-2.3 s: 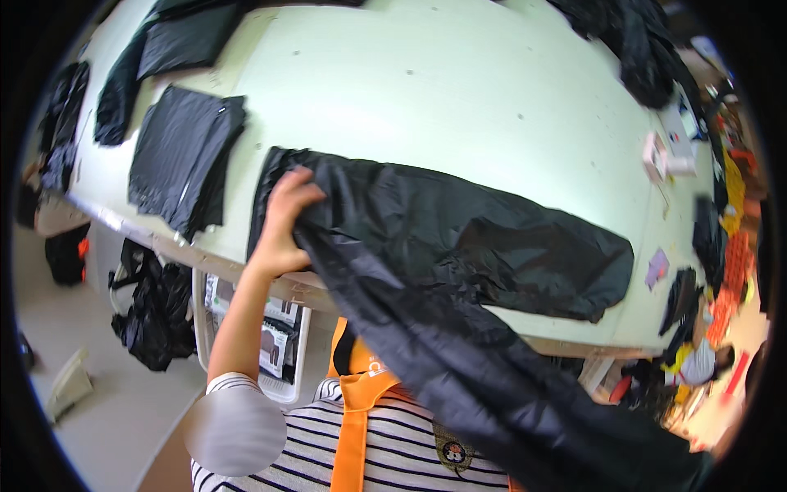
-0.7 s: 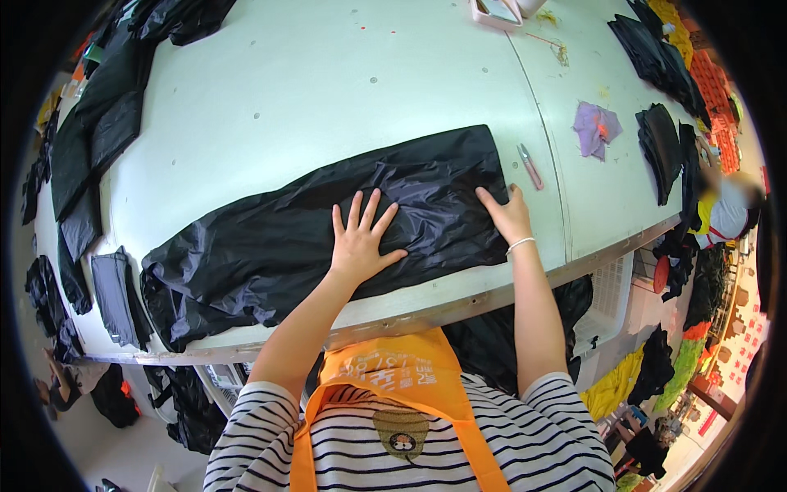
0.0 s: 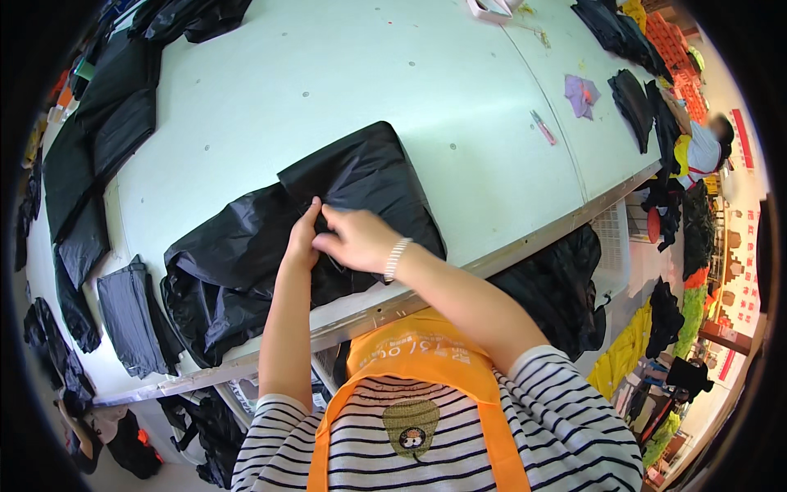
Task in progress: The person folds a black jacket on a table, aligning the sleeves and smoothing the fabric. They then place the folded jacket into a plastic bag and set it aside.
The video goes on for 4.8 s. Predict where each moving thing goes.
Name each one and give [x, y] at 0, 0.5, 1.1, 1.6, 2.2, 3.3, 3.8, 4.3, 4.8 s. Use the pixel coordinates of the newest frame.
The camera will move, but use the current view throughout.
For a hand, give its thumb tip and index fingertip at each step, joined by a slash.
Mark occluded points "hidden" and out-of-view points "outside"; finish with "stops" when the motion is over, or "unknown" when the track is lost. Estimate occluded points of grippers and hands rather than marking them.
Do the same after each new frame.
black rain pants: [307, 240] [298, 239] [302, 241] [295, 256] [290, 262] [260, 293] [214, 315] [228, 292] [221, 309]
folded black jacket: [123, 129] [123, 129] [123, 129] [123, 129] [123, 129] [117, 135] [191, 221] [305, 245] [263, 273]
left hand: [319, 197]/[336, 203] [327, 198]/[336, 203] [286, 216]/[277, 215] [214, 259]/[192, 259] [305, 253]/[267, 225] [311, 274]/[289, 227] [292, 265]/[280, 231] [217, 272]/[189, 262] [214, 328]/[194, 339]
right hand: [331, 230]/[335, 201] [378, 183]/[377, 157] [332, 256]/[314, 217] [321, 264]/[304, 229] [341, 230]/[325, 203] [160, 101]/[168, 100] [292, 174]/[280, 175] [394, 217]/[386, 203] [331, 253]/[301, 220]

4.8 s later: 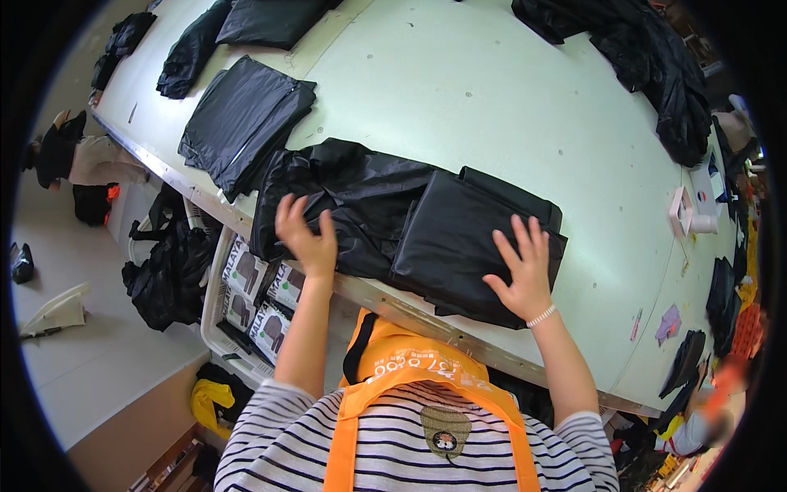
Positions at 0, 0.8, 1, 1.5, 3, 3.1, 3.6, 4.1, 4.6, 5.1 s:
black rain pants: [350, 209] [477, 241] [478, 239] [475, 274] [488, 283] [487, 283] [486, 276] [484, 263] [433, 190] [394, 157]
left hand: [324, 215]/[299, 203] [491, 316]/[496, 309] [490, 308]/[499, 302] [459, 323]/[415, 281] [463, 245]/[433, 215] [462, 242]/[425, 207] [444, 315]/[426, 311] [450, 292]/[430, 272] [423, 230]/[400, 218] [407, 227]/[398, 217]
right hand: [492, 274]/[502, 234] [507, 244]/[506, 216] [575, 198]/[550, 189] [525, 297]/[537, 275] [496, 300]/[537, 269] [499, 298]/[537, 269] [532, 282]/[532, 269] [512, 276]/[549, 259] [449, 226]/[433, 204] [370, 211]/[396, 178]

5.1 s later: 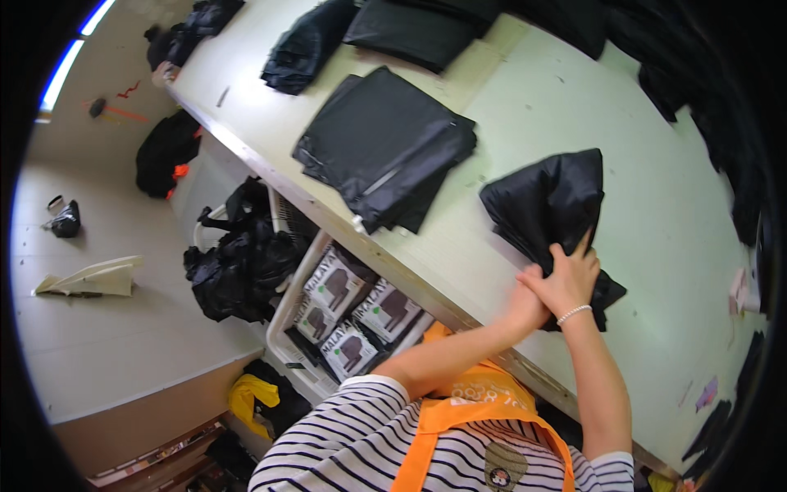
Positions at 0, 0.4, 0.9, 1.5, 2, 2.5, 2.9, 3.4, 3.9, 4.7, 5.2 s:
black rain pants: [556, 228] [547, 226] [556, 229] [630, 404] [621, 430] [557, 365] [563, 339] [573, 323] [575, 373] [583, 388] [591, 358]
black Himalaya packaging bag: [382, 145] [382, 145] [395, 138] [527, 214] [582, 289] [608, 287] [597, 260] [616, 260] [616, 283] [647, 322] [656, 315]
left hand: [551, 294]/[544, 283] [504, 267]/[511, 258] [438, 188]/[430, 163] [548, 291]/[563, 268] [563, 324]/[567, 315] [592, 313]/[588, 309] [524, 295]/[529, 269] [537, 298]/[544, 291] [550, 361]/[543, 359] [585, 377]/[612, 370] [569, 330]/[598, 311]
right hand: [532, 278]/[559, 251] [537, 275]/[556, 244] [544, 267]/[564, 236] [630, 413]/[639, 394] [600, 445]/[615, 431] [547, 406]/[560, 379] [565, 379]/[580, 354] [572, 365]/[588, 344] [580, 355]/[593, 349] [613, 330]/[618, 325] [649, 317]/[652, 310]

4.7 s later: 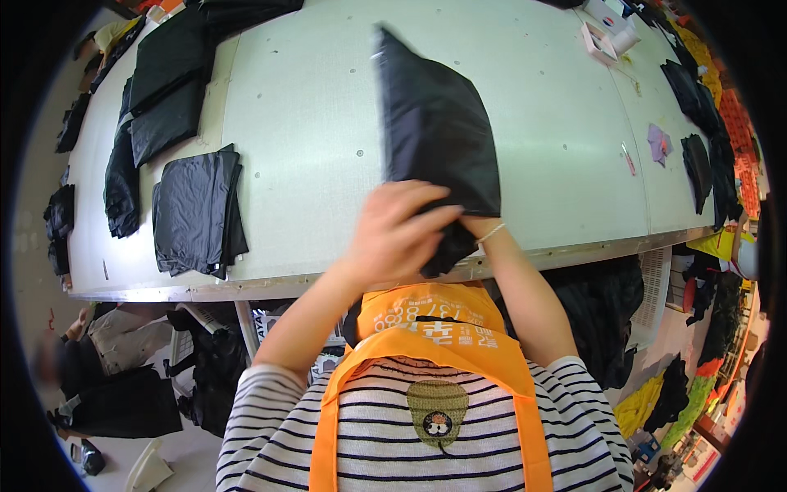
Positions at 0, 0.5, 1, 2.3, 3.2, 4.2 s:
black rain pants: [453, 244] [445, 213] [368, 176] [477, 179] [429, 173] [484, 186]
black Himalaya packaging bag: [437, 135] [455, 121] [393, 132] [443, 132] [438, 127] [453, 147]
left hand: [422, 235]/[435, 205] [396, 213]/[399, 176] [408, 213]/[414, 199] [470, 183]/[491, 140] [463, 190]/[475, 178] [489, 195]/[496, 155]
right hand: [441, 174]/[447, 165] [465, 131]/[470, 123] [390, 190]/[400, 159] [495, 188]/[496, 200] [508, 198]/[505, 194] [482, 235]/[485, 236]

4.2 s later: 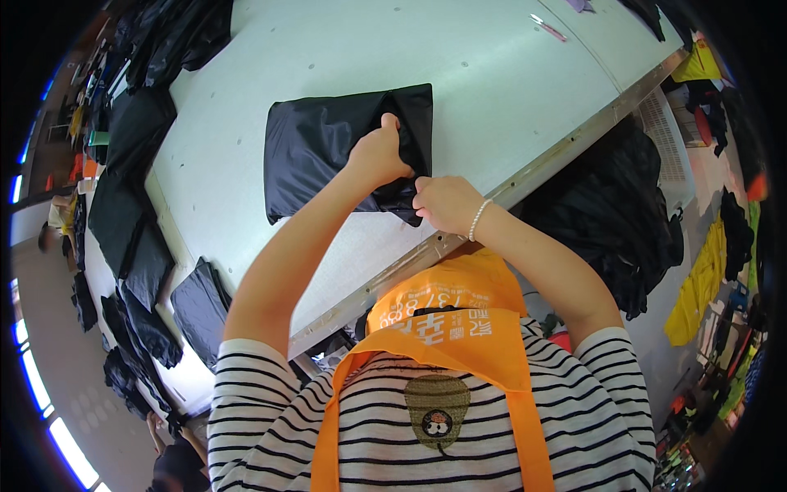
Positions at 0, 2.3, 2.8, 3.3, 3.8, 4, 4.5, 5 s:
black Himalaya packaging bag: [344, 154] [356, 153] [384, 158] [388, 164] [394, 174] [394, 181] [395, 179] [386, 166]
left hand: [409, 171]/[393, 129] [426, 188]/[424, 182] [440, 146]/[423, 102] [440, 154]/[433, 119] [408, 108]/[398, 95] [404, 102]/[402, 100] [410, 96]/[401, 105] [429, 119]/[385, 93]
right hand: [424, 213]/[428, 212] [441, 210]/[449, 209] [461, 166]/[468, 157] [437, 129]/[439, 132] [421, 113]/[423, 106] [414, 98]/[413, 90] [422, 110]/[426, 111] [449, 180]/[472, 140]

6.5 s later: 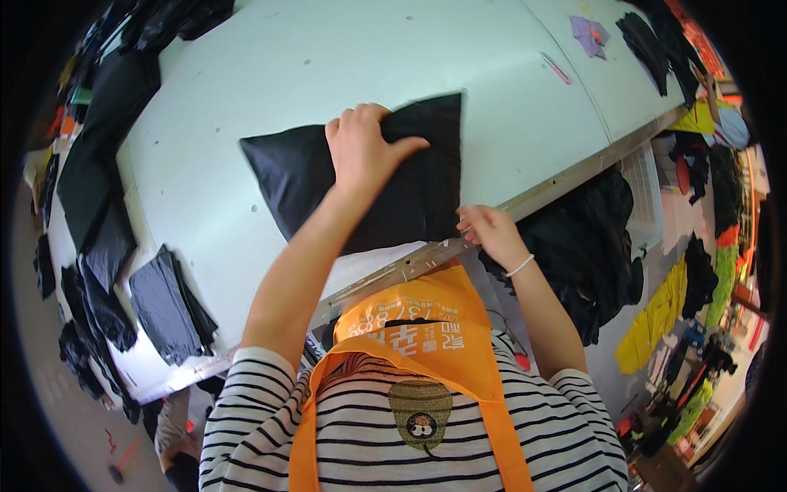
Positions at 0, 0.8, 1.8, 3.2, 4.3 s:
black Himalaya packaging bag: [366, 176] [382, 256] [351, 412] hidden hidden
loose black rain garment: hidden hidden hidden [555, 262] [548, 298]
left hand: [423, 150]/[385, 126] [365, 327]/[334, 337] [372, 433]/[378, 432] [404, 264]/[376, 237] [548, 316]/[542, 299]
right hand: [465, 210]/[457, 221] [427, 234]/[424, 202] [389, 364]/[383, 353] [617, 291]/[609, 298] [569, 328]/[592, 298]

